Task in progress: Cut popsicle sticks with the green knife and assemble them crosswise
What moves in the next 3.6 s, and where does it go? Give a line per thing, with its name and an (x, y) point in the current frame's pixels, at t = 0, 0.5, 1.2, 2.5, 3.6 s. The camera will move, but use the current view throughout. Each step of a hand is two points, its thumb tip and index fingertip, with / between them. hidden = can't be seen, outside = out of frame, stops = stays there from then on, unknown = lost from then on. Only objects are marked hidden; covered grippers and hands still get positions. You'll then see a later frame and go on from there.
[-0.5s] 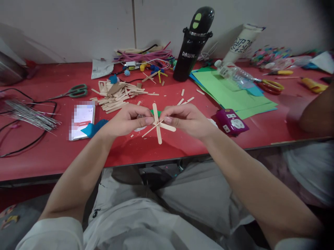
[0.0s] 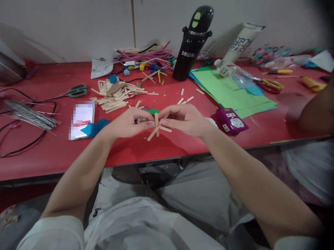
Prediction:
large popsicle stick star: (158, 127) (157, 122) (157, 114) (151, 130) (147, 127)
small popsicle stick cross: (137, 106) (137, 106) (137, 106) (136, 109) (153, 106)
small white glue bottle: (139, 121) (142, 121) (141, 116) (122, 110) (136, 113)
left hand: (155, 125)/(153, 131) (153, 122)/(148, 129) (151, 114)/(149, 119) (131, 111)/(126, 114) (148, 108)/(143, 116)
right hand: (160, 124)/(158, 122) (163, 118)/(161, 120) (165, 116)/(158, 112) (158, 128)/(159, 130) (162, 113)/(158, 109)

